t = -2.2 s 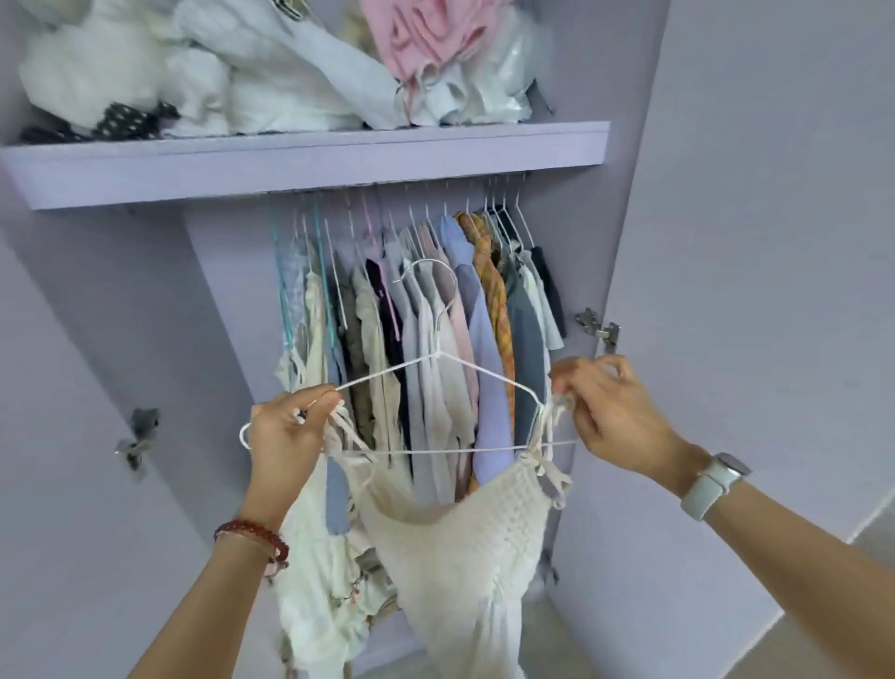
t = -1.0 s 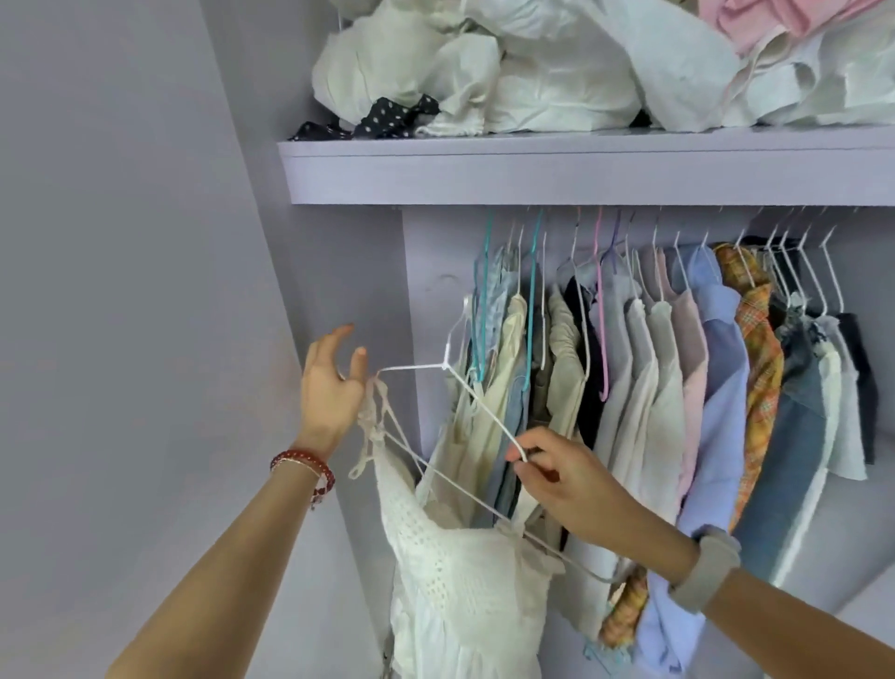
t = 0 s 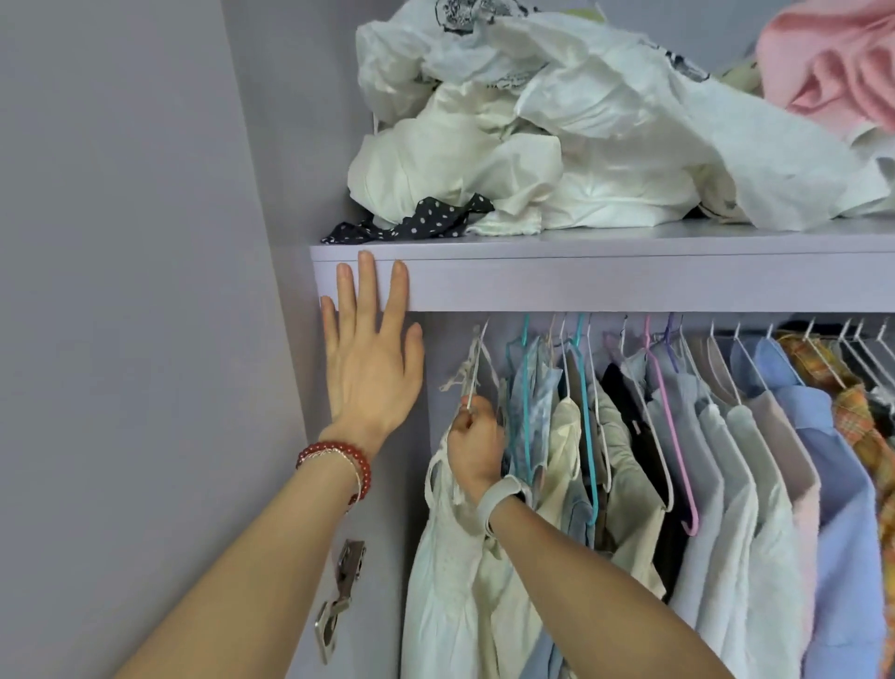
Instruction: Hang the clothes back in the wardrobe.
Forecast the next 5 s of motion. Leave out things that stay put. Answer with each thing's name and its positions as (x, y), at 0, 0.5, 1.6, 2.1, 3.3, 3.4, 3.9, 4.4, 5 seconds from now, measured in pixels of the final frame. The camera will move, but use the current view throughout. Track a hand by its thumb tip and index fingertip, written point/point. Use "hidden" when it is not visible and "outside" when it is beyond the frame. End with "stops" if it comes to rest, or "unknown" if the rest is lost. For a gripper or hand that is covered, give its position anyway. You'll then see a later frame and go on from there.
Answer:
white dress on a white hanger: (445, 574) (458, 573) (475, 560) (424, 560) (442, 535) stops
bunch of cream clothes with teal hanger: (548, 448) (548, 448) (533, 503) (470, 501) (474, 469) stops
bunch of blue, beige and black trousers on hangers: (629, 490) (629, 490) (629, 490) (629, 490) (592, 527) (582, 526) (586, 509) (620, 486) (620, 486)
bunch of pastel and plaid shirts on hangers: (783, 518) (783, 518) (783, 518) (783, 518) (783, 518) (783, 518) (783, 518) (754, 522) (753, 532)
left hand: (408, 322)/(393, 262) (420, 318)/(391, 261) (458, 417)/(459, 404) (395, 415)/(400, 403) (571, 424)/(566, 409) (563, 425)/(561, 409) (569, 410)/(553, 381) (724, 433)/(672, 405) (712, 435)/(673, 406)
right hand: (470, 416)/(460, 410) (481, 406)/(475, 399) (551, 435)/(550, 420) (455, 417)/(453, 400) (609, 443)/(605, 410) (593, 441)/(587, 408) (672, 443)/(651, 419) (852, 460)/(864, 433) (777, 461)/(755, 432)

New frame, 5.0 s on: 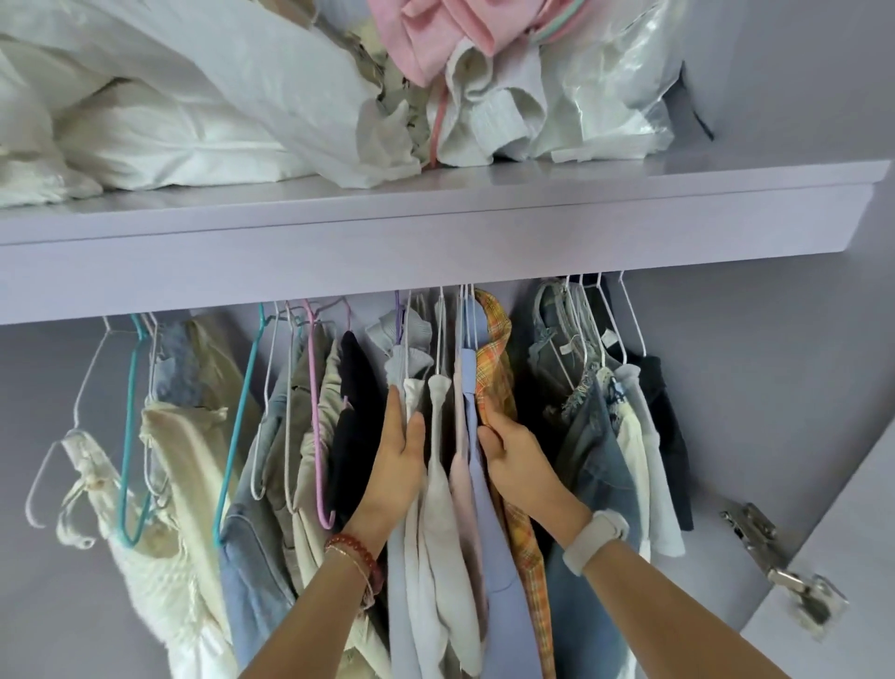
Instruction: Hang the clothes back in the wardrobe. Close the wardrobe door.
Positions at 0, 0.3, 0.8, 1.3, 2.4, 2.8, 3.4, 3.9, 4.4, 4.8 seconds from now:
bunch of pastel and plaid shirts on hangers: (459, 504) (449, 506) (480, 509) (477, 541) stops
bunch of denim and dark clothes on hangers: (615, 455) (615, 455) (598, 480) (593, 483) hidden hidden hidden hidden hidden hidden
left hand: (418, 413)/(394, 382) (419, 408)/(393, 379) (484, 410)/(445, 358) (486, 412)/(439, 364) outside unknown
right hand: (480, 429)/(471, 399) (470, 434)/(461, 403) (580, 375)/(641, 370) (626, 372)/(651, 376) outside unknown

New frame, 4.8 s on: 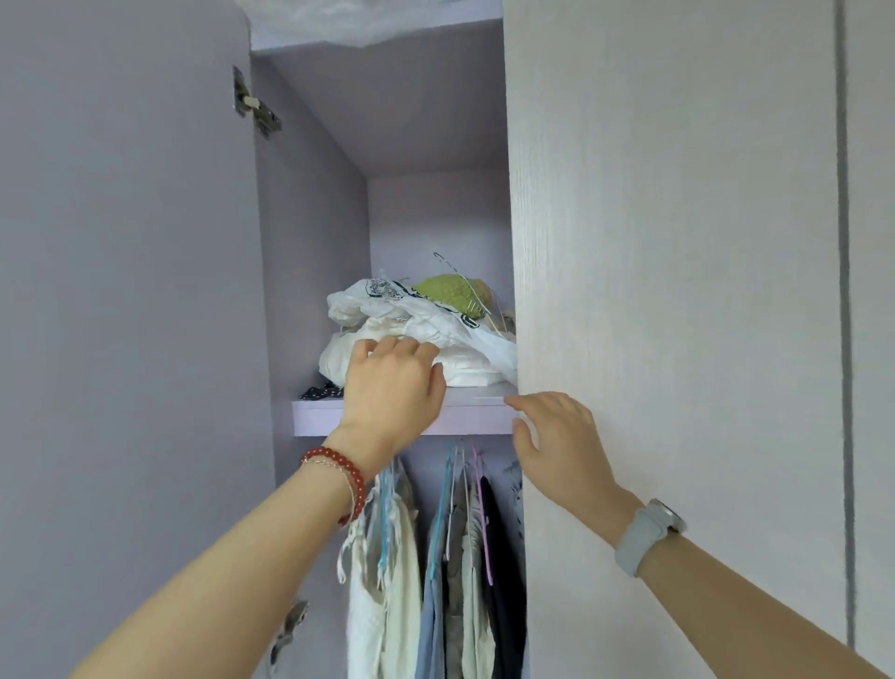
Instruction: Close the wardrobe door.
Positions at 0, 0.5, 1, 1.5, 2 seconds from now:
wardrobe door with long black handle: (133, 350) (133, 350) (148, 469) (359, 400) (361, 353)
left hand: (433, 358)/(425, 357) outside (91, 468)/(4, 367) (485, 410)/(489, 351) (514, 390)/(511, 344)
right hand: (519, 418)/(504, 397) (199, 481)/(184, 450) (290, 516)/(268, 483) (491, 504)/(490, 446) (509, 475)/(514, 428)

